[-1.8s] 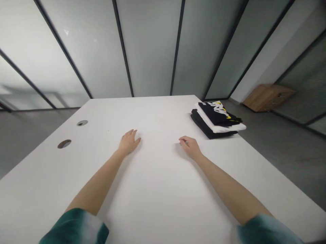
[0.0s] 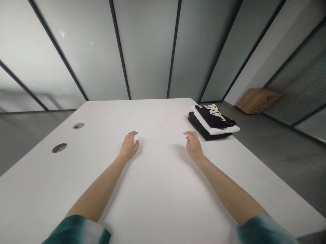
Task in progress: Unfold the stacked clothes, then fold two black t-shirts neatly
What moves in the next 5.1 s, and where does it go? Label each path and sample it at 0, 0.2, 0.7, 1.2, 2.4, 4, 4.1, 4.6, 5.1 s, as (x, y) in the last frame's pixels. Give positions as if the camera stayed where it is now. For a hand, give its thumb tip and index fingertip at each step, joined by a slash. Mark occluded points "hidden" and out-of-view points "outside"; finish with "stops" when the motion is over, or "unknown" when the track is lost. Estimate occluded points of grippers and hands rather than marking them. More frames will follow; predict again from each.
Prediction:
black t-shirt with yellow and white print: (214, 116) (214, 116) (212, 114) (205, 114) (136, 132) (155, 144) (153, 144) (154, 143) (154, 141)
left hand: (136, 141)/(138, 134) (136, 141)/(137, 134) (138, 142)/(138, 136) (138, 141)/(138, 136) (134, 142)/(133, 133) (138, 139)/(140, 139) (132, 135)/(133, 136) (137, 141)/(137, 138) unknown
right hand: (188, 138)/(182, 134) (201, 131)/(200, 123) (212, 121)/(213, 116) (204, 120)/(203, 112) (170, 138)/(169, 141) (176, 134)/(174, 129) (185, 129)/(185, 126) (168, 144)/(165, 145) (176, 135)/(176, 129)

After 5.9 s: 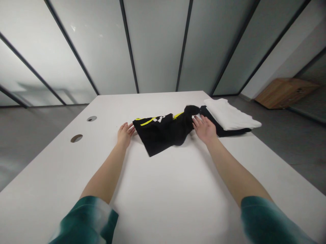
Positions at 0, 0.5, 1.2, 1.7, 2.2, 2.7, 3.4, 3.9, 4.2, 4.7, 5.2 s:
black t-shirt with yellow and white print: (164, 130) (173, 127) (165, 134) (159, 122) (155, 130) (106, 131) (94, 137) (89, 139) (86, 142) (87, 145) (87, 145)
left hand: (129, 124)/(129, 124) (162, 148)/(164, 137) (141, 135)/(143, 136) (121, 109)/(120, 102) (151, 140)/(150, 133) (114, 135)/(109, 135) (108, 131)/(102, 129) (105, 137)/(95, 134) (110, 134)/(97, 132) (130, 131)/(128, 121) (151, 139)/(151, 134)
right hand: (203, 117)/(196, 116) (181, 134)/(179, 133) (183, 138)/(180, 133) (193, 99)/(194, 92) (188, 130)/(186, 128) (196, 127)/(194, 127) (191, 130)/(190, 130) (190, 131)/(188, 131) (190, 131)/(187, 131) (193, 128)/(191, 126) (220, 124)/(224, 118)

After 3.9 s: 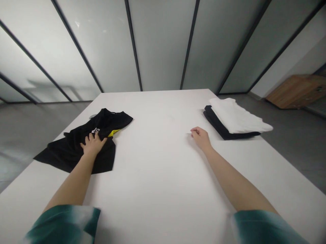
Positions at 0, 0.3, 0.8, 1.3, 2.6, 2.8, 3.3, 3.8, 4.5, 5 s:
black t-shirt with yellow and white print: (89, 138) (86, 141) (85, 146) stops
cream white shirt: (237, 117) (237, 117) (237, 117) (237, 117) (162, 133) (162, 132) (167, 130) (167, 131) (167, 133) (169, 135)
left hand: (106, 136)/(97, 132) (110, 133)/(98, 130) (131, 131)/(128, 121) (151, 139)/(152, 135) (158, 141)/(151, 127) (161, 153)/(156, 132) (150, 139)/(152, 128) (159, 155)/(157, 134) (152, 132)/(152, 137) (164, 147)/(165, 146)
right hand: (192, 132)/(190, 132) (192, 133)/(189, 133) (196, 130)/(194, 128) (225, 126)/(229, 120) (180, 136)/(177, 133) (180, 136)/(177, 132) (171, 151)/(164, 148) (182, 136)/(179, 138) (173, 144)/(171, 141) (172, 138)/(173, 135)

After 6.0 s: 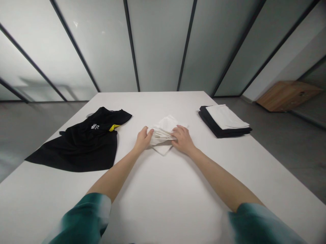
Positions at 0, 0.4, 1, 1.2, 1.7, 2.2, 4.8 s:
cream white shirt: (164, 134) (166, 135) (165, 136) (163, 133) (163, 114) (160, 133) hidden
left hand: (153, 130)/(149, 135) (153, 132)/(148, 134) (156, 139)/(156, 130) (149, 131)/(145, 121) (134, 88)/(135, 92) (130, 112)/(130, 109) unknown
right hand: (172, 141)/(170, 137) (165, 146)/(166, 145) (171, 133)/(171, 138) (178, 125)/(174, 125) (205, 79)/(201, 84) (199, 140)/(197, 141) (187, 134)/(186, 137)

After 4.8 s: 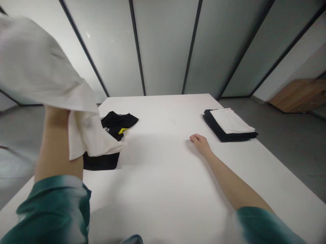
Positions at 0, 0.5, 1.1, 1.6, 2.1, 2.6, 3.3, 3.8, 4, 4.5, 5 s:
cream white shirt: hidden (112, 128) (110, 128) (99, 134) (100, 139) stops
white t-shirt: (231, 121) (231, 121) (231, 121) (231, 121) (231, 121) (228, 117) (183, 124) (155, 129) stops
right hand: (191, 137)/(190, 140) (190, 138)/(189, 141) (189, 139)/(189, 142) (189, 139)/(188, 142) (210, 127)/(207, 126) (223, 123)/(222, 122) (190, 129)/(192, 122) (179, 135)/(177, 134) (198, 129)/(196, 125) (226, 127)/(232, 126) (178, 134)/(176, 132)

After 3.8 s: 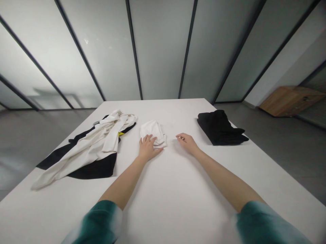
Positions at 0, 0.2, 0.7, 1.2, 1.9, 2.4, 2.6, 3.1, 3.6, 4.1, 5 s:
white t-shirt: (153, 133) (152, 133) (152, 133) (152, 134) (156, 150) (166, 144) (165, 145) (130, 131) (110, 136) (94, 140) (91, 144)
left hand: (162, 148)/(156, 138) (160, 147)/(156, 139) (160, 147)/(156, 139) (150, 138)/(152, 140) (142, 133)/(141, 131) (171, 159)/(169, 142) (162, 144)/(162, 138) (83, 106)/(95, 102) unknown
right hand: (177, 138)/(174, 138) (196, 132)/(193, 129) (223, 131)/(228, 129) (175, 138)/(174, 136) (166, 149)/(165, 148) (175, 135)/(175, 140) (168, 146)/(165, 142) (193, 130)/(190, 132) (187, 132)/(184, 135) (183, 134)/(182, 137) (204, 126)/(202, 125)

